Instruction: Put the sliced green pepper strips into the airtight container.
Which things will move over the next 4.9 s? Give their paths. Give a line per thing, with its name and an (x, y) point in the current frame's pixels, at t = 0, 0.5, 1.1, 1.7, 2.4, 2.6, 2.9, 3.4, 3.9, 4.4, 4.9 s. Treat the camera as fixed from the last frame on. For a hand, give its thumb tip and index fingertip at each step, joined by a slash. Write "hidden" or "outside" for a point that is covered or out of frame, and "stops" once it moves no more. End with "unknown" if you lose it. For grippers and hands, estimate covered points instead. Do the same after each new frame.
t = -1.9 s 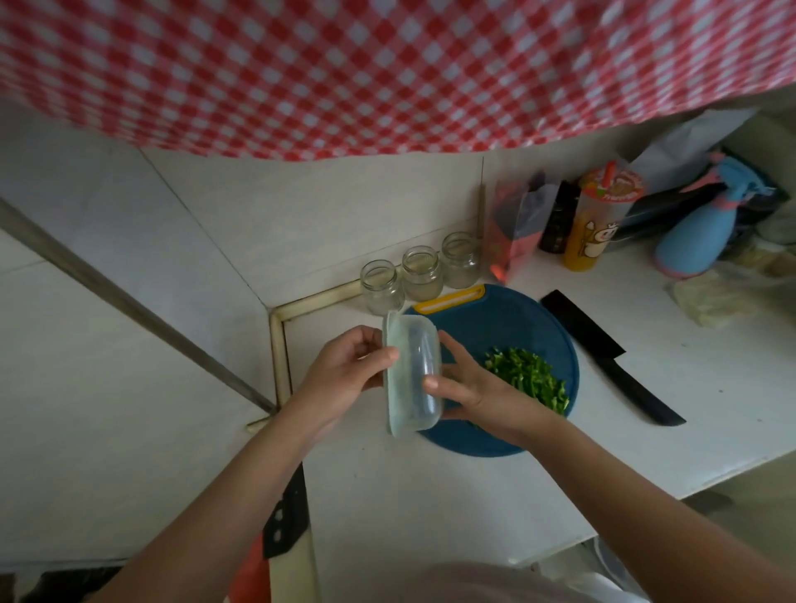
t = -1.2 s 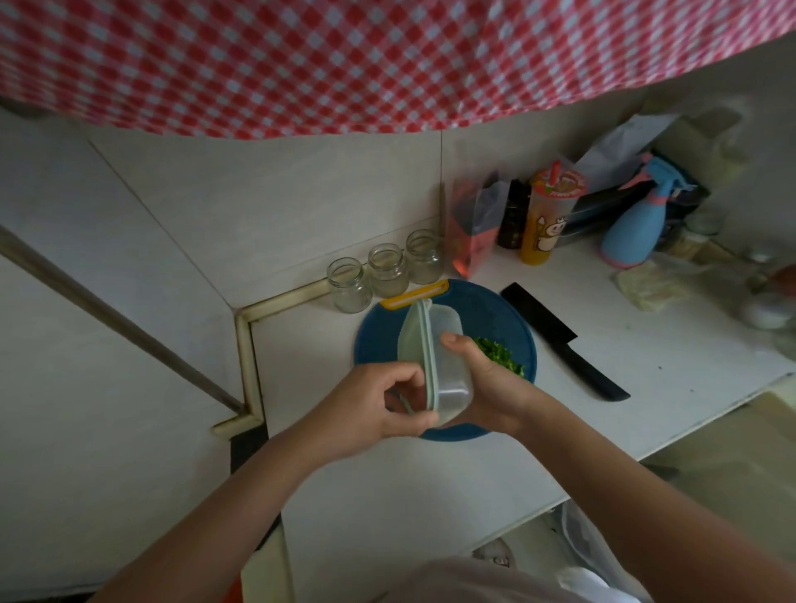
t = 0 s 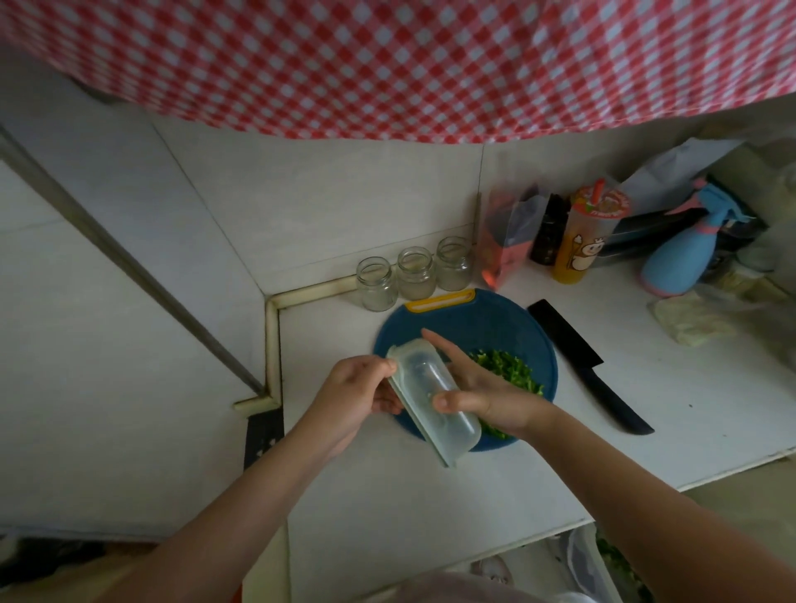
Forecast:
clear plastic container: (439, 402) (460, 379) (556, 360) (439, 398) (465, 393) (508, 390) (576, 358) (577, 333) (582, 340) (577, 366) (556, 378)
mint green square lid: (417, 408) (451, 377) (442, 375) (301, 426) (350, 425) stops
round blue cutting board: (468, 368) (468, 368) (468, 368) (468, 368) (468, 368) (468, 368) (468, 368) (464, 369) (460, 386) (394, 378) (376, 358)
sliced green pepper strips: (507, 375) (507, 375) (507, 375) (507, 375) (507, 375) (507, 375) (507, 375) (515, 384) (524, 396) (457, 401) (450, 365)
left hand: (392, 363)/(403, 380) (439, 392)/(410, 400) (368, 355)/(377, 373) (260, 468)/(267, 471) (396, 401)/(403, 400) (417, 384)/(422, 369) (421, 334)/(412, 353) (389, 351)/(391, 362) (384, 357)/(401, 380) (298, 359)/(330, 365) (283, 363)/(312, 359)
right hand: (424, 407)/(417, 334) (422, 426)/(421, 310) (489, 374)/(468, 314) (447, 376)/(422, 356) (473, 389)/(450, 351) (505, 360)/(491, 359) (572, 364)/(562, 363) (566, 361)/(564, 361) (577, 364)/(578, 373) (575, 340)/(575, 360) (532, 338)/(545, 329)

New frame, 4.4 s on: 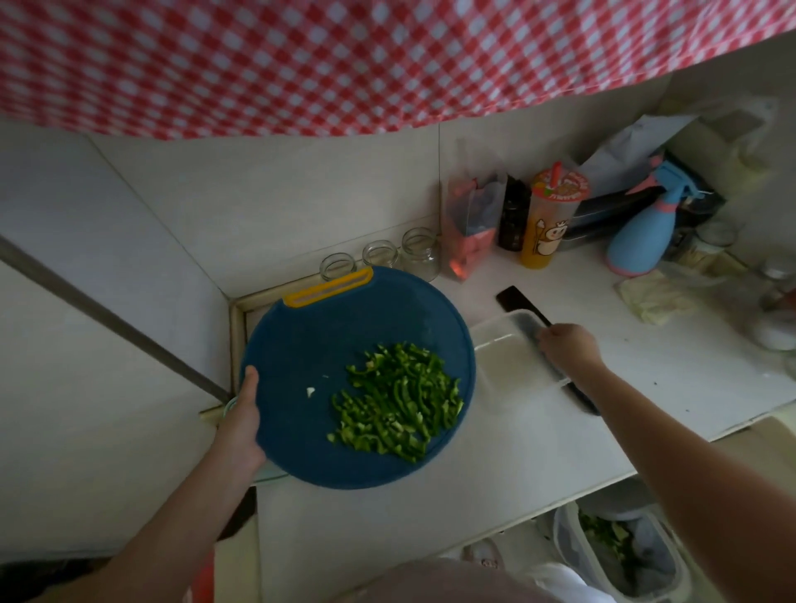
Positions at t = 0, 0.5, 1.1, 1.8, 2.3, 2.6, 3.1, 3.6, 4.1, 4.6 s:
clear plastic container: (516, 358) (489, 374) stops
round blue cutting board: (358, 377) (338, 358) (371, 350) (373, 355) (362, 362) (355, 360) (363, 357) (358, 365) (352, 355) (320, 339)
sliced green pepper strips: (398, 402) (389, 365) (426, 357) (433, 348) (433, 345) (440, 347) (457, 360) (475, 364) (494, 373) (467, 400)
left hand: (257, 364)/(293, 368) (240, 369)/(272, 363) (280, 365)/(309, 357) (286, 375)/(315, 364) (279, 381)/(310, 368) (271, 379)/(303, 365) (277, 373)/(316, 361) (273, 373)/(307, 366) (268, 357)/(294, 350) (236, 355)/(269, 341)
right hand: (539, 326)/(542, 346) (496, 327)/(510, 317) (405, 379)/(449, 303) (406, 374)/(422, 339) (441, 379)/(457, 349) (469, 370)/(486, 354) (335, 418)/(317, 395) (387, 336)/(389, 304) (436, 343)/(439, 336) (452, 334)/(448, 336)

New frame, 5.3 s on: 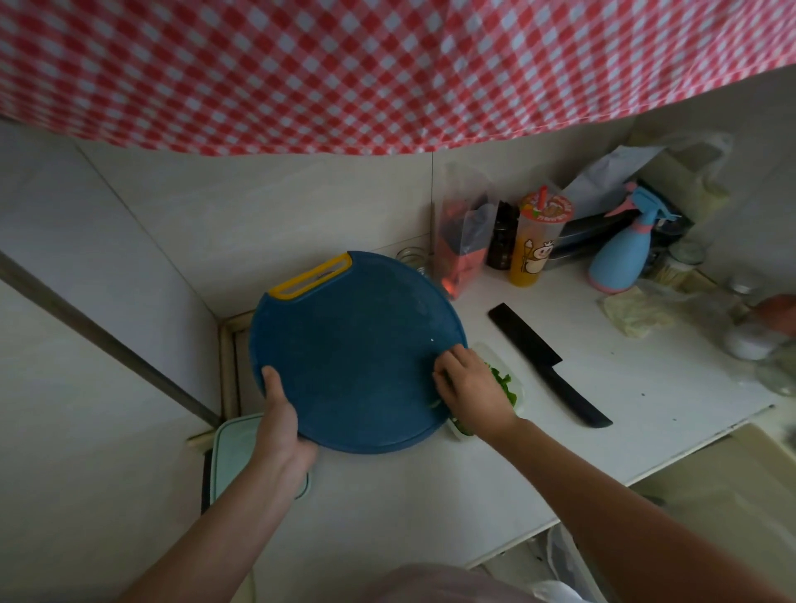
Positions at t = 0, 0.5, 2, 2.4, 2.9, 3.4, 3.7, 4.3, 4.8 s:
clear plastic container: (495, 389) (495, 389) (495, 389) (495, 389) (495, 389) (479, 411) (504, 367) (487, 351) (431, 378)
round blue cutting board: (358, 352) (353, 341) (361, 356) (358, 353) (339, 365) (312, 377) (320, 388) (433, 416) (441, 414)
sliced green pepper strips: (498, 389) (498, 389) (498, 389) (498, 389) (498, 389) (475, 394) (501, 353) (485, 350) (432, 379)
left hand: (273, 362)/(306, 351) (267, 356)/(302, 340) (265, 350)/(300, 341) (264, 348)/(304, 340) (240, 359)/(277, 352) (207, 356)/(233, 373) (226, 356)/(246, 374) (351, 393)/(361, 414) (329, 413)/(314, 383)
right hand: (436, 370)/(439, 376) (433, 391)/(430, 391) (443, 353)/(438, 350) (476, 377)/(476, 377) (500, 372)/(482, 331) (521, 380)/(515, 383) (551, 348)/(543, 354) (534, 350)/(525, 352) (479, 377)/(477, 382)

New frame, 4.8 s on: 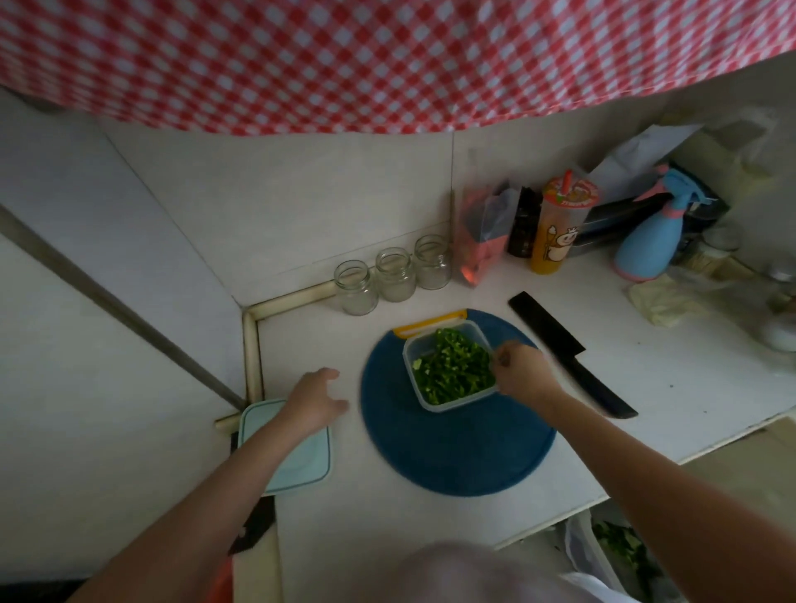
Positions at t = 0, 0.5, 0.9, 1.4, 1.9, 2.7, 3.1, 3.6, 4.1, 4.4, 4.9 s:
clear plastic container: (451, 366) (440, 373) (443, 373) (451, 376) (447, 372) (441, 371) (442, 370) (448, 373) (457, 362) (451, 337) (420, 307)
mint green square lid: (289, 448) (286, 442) (397, 308) (448, 353) (444, 340) (442, 315) (457, 316) (508, 319) (554, 291) (533, 276) (519, 216)
left hand: (350, 399)/(335, 370) (316, 432)/(309, 389) (400, 353)/(417, 325) (451, 413)/(427, 330) (442, 423)/(428, 332) (438, 426)/(430, 337) (452, 423)/(431, 336) (404, 341)/(413, 348) (405, 318)/(427, 340) (399, 304)/(423, 321) (380, 308)/(409, 323)
right hand: (499, 365)/(497, 371) (486, 373)/(485, 375) (475, 319)/(467, 337) (483, 358)/(472, 344) (478, 351)/(464, 352) (476, 364)/(472, 328) (472, 352)/(468, 330) (469, 327)/(468, 345) (463, 291)/(458, 331) (470, 276)/(465, 317) (450, 254)/(441, 275)

